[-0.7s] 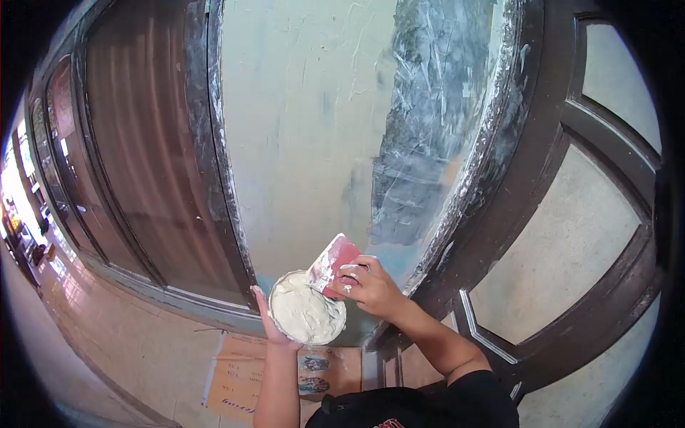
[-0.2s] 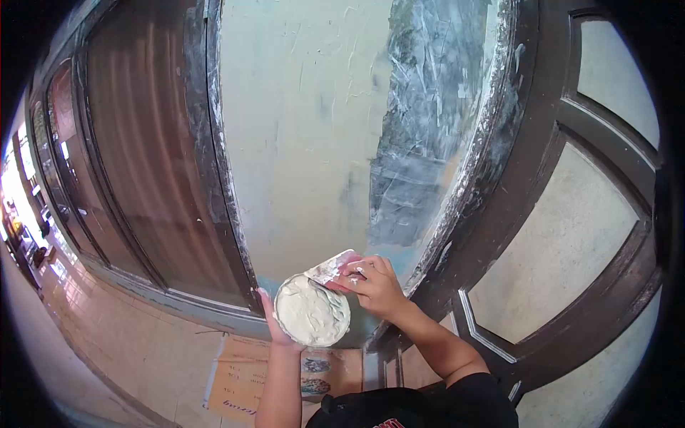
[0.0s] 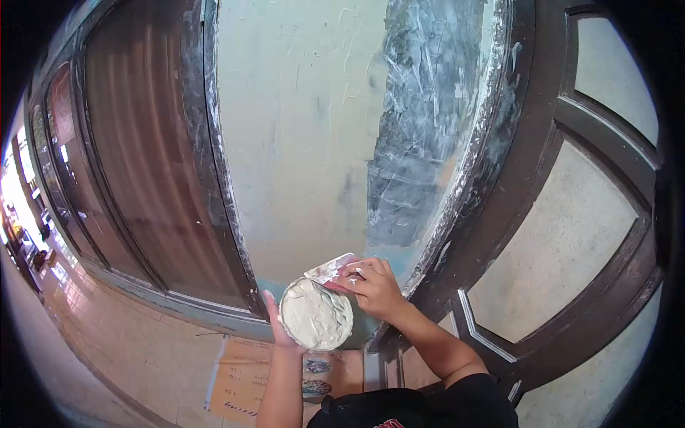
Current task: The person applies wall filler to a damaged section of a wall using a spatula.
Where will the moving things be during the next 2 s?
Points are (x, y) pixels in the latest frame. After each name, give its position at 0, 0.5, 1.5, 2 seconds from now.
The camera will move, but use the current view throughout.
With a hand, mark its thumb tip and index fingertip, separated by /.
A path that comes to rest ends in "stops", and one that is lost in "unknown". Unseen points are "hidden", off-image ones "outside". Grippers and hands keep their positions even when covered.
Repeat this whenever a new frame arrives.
round tub of white wall filler: (316, 314) (301, 319) (293, 323) (295, 322)
red plastic spatula: (333, 272) (364, 266) (367, 275) (366, 267)
left hand: (262, 292)/(310, 279) (250, 301)/(293, 288) (242, 312)/(281, 295) (244, 311)/(283, 295)
right hand: (353, 286)/(336, 281) (378, 267)/(374, 262) stops

